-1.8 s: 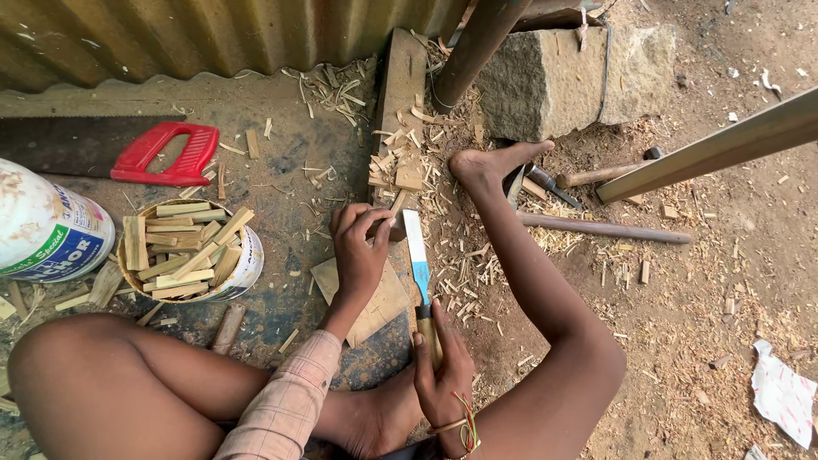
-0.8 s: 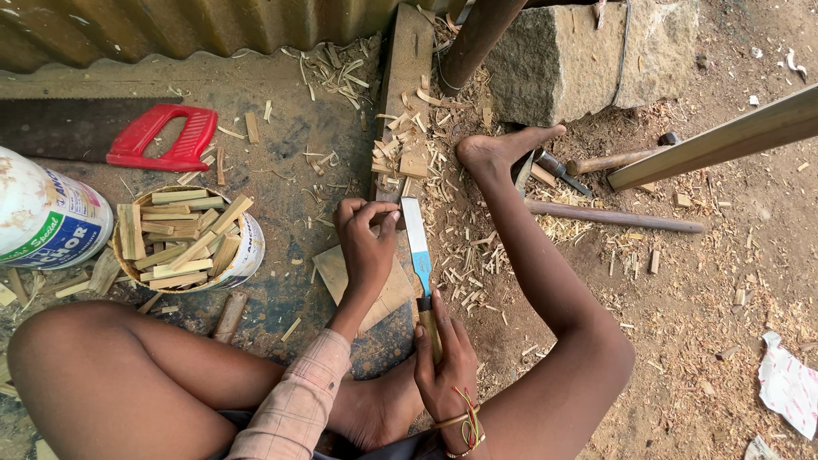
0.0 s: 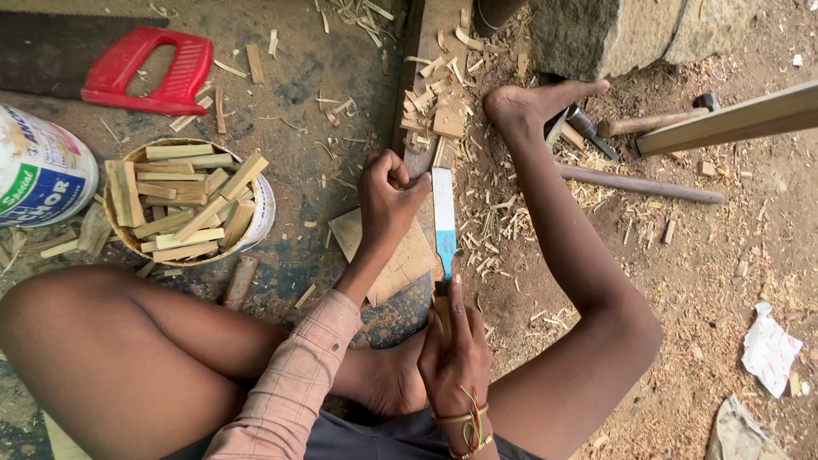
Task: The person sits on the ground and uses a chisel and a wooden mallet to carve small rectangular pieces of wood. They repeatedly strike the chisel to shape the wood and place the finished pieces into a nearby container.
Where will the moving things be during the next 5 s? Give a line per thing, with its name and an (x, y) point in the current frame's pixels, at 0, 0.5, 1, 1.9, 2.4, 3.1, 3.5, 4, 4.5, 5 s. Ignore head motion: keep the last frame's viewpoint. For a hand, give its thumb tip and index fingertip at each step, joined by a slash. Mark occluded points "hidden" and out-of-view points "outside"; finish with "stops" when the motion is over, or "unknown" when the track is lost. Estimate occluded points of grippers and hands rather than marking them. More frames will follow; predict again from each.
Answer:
blue chisel with wooden handle: (446, 257) (461, 246) (458, 268) (458, 268) (446, 230) (454, 248) (457, 250) stops
left hand: (425, 177)/(398, 186) (431, 185)/(393, 193) (427, 183)/(391, 191) (431, 182)/(393, 190) (426, 183)/(389, 191) (428, 181)/(425, 168) (436, 179)/(427, 171) (431, 174)/(419, 178) (425, 175)/(415, 170) (421, 177)/(417, 169)
right hand: (438, 317)/(459, 276) (450, 305)/(475, 263) (455, 332)/(473, 287) (455, 331)/(473, 283) (440, 284)/(460, 246) (452, 306)/(475, 270) (454, 307)/(478, 269) stops

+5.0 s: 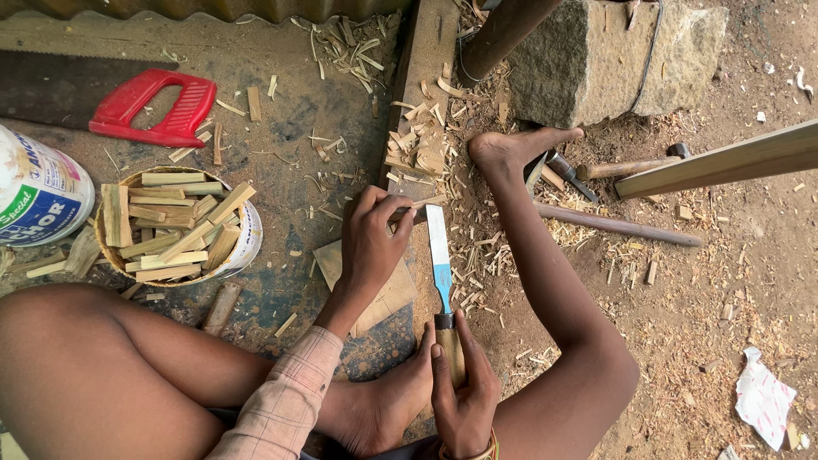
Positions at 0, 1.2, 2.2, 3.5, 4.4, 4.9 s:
small thin wooden stick: (428, 202) (425, 195) (417, 188) (423, 196) (428, 199) (419, 195)
left hand: (409, 213)/(405, 205) (421, 218)/(412, 222) (405, 211)/(394, 213) (412, 218)/(405, 211) (430, 218)/(413, 216) (422, 221)/(413, 218)

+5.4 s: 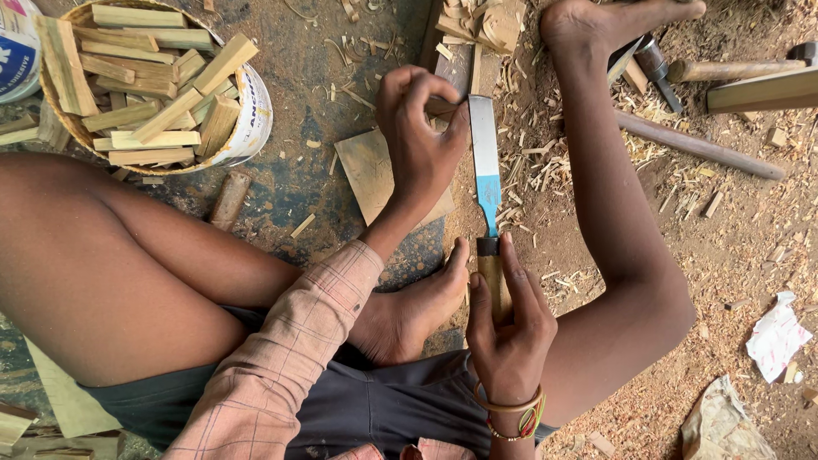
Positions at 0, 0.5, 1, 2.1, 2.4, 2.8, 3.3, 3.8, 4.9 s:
blue chisel with wooden handle: (489, 208) (491, 201) (497, 202) (499, 181) (506, 208) (500, 203) (487, 203) (482, 196) (488, 196)
left hand: (468, 108)/(449, 104) (477, 102)/(432, 95) (469, 102)/(420, 93) (473, 108)/(428, 90) (476, 109)/(473, 83) (472, 97)/(466, 84) (463, 102)/(464, 85) (459, 94)/(434, 88) (463, 88)/(429, 76)
right hand: (479, 277)/(508, 234) (480, 272)/(509, 229) (489, 280)/(518, 233) (476, 251)/(520, 210) (485, 268)/(523, 234) (483, 265)/(521, 228) (476, 268)/(509, 227) (470, 266)/(502, 222) (478, 272)/(511, 229)

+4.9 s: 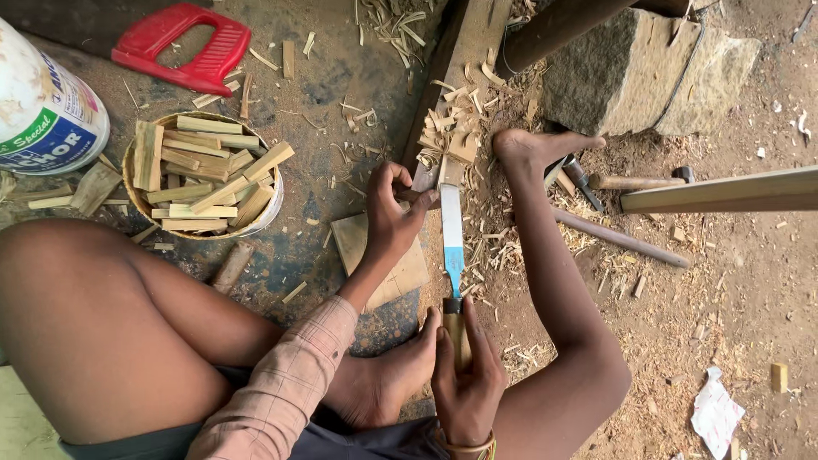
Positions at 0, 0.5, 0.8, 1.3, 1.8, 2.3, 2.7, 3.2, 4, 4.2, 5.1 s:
blue chisel with wooden handle: (454, 272) (445, 253) (463, 251) (454, 263) (452, 257) (447, 239) (463, 289) (460, 287) (468, 285) (461, 295) (452, 297)
small thin wooden stick: (442, 171) (442, 171) (445, 172) (445, 167) (441, 161) (433, 166) (441, 172) (378, 235) (251, 258) (263, 266) (263, 266)
left hand: (431, 192)/(406, 184) (430, 196)/(410, 184) (435, 193)/(424, 182) (436, 197)/(432, 186) (431, 194)/(426, 188) (425, 195)/(426, 187) (445, 199)/(430, 187) (387, 239)/(385, 237) (263, 270)/(257, 262) (200, 259)/(190, 255) (292, 279)/(281, 259)
right hand: (448, 336)/(473, 299) (432, 303)/(458, 271) (445, 307)/(478, 273) (445, 315)/(469, 290) (440, 313)/(471, 284) (441, 292)/(467, 265) (454, 342)/(475, 316) (453, 336)/(473, 308) (461, 339)/(477, 311) (457, 345)/(472, 315) (448, 344)/(459, 317)

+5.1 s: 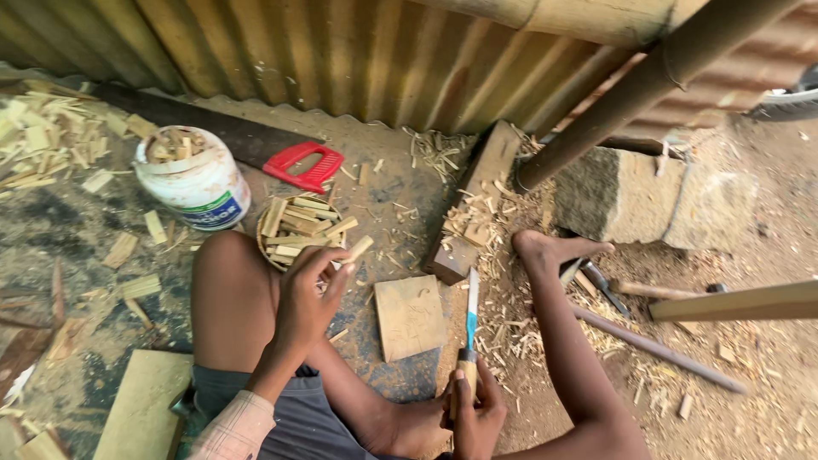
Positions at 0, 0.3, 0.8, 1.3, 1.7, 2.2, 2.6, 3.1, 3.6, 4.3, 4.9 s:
blue chisel with wooden handle: (470, 335) (485, 338) (517, 343) (548, 322) (527, 281) (519, 236) (509, 233) (506, 231) (524, 231) stops
small thin wooden stick: (357, 249) (436, 261) (461, 248) (458, 238) (461, 247) (463, 250) (461, 254) (460, 254) (465, 250) (464, 254) (469, 247)
left hand: (350, 270)/(346, 255) (436, 265)/(441, 255) (455, 263)/(457, 254) (453, 251)/(459, 244) (461, 248)/(469, 241) (460, 249)/(465, 242) (459, 251)/(465, 241) (457, 249)/(464, 238) (466, 247)/(472, 239) (461, 251)/(467, 246) (466, 248)/(472, 241)
right hand: (462, 373)/(476, 358) (477, 382)/(494, 351) (497, 388)/(523, 350) (554, 335)/(580, 315) (574, 252)/(577, 262) (549, 197)/(554, 213) (534, 190)/(539, 209) (526, 190)/(530, 207) (554, 185)/(552, 200) (549, 192)/(551, 206) (548, 195)/(558, 201)

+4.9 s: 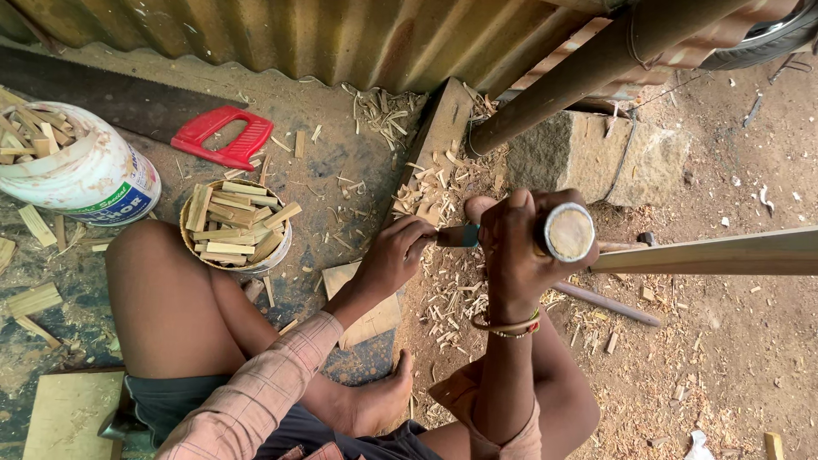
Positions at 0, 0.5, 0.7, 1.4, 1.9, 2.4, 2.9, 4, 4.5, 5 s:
blue chisel with wooden handle: (488, 235) (457, 221) (446, 221) (456, 303) (436, 339) (431, 325) (426, 330) (414, 332) (418, 322) (419, 315)
small thin wooden stick: (427, 243) (410, 239) (407, 240) (400, 248) (409, 243) (416, 244) (417, 248) (402, 247) (413, 235) (413, 235)
left hand: (424, 243)/(429, 236) (403, 242)/(413, 231) (405, 235)/(413, 227) (381, 255)/(387, 246) (395, 235)/(405, 228) (403, 239)/(416, 240) (406, 245)/(417, 243) (395, 266)/(397, 258) (400, 255)/(399, 250) (401, 252)/(394, 237)
right hand: (511, 197)/(522, 203) (473, 183)/(481, 190) (463, 177)/(468, 184) (464, 356)/(480, 317) (421, 393)/(433, 368) (423, 389)/(448, 348) (418, 395)/(444, 354) (407, 395)/(431, 356) (409, 382)/(434, 345) (412, 378)/(432, 337)

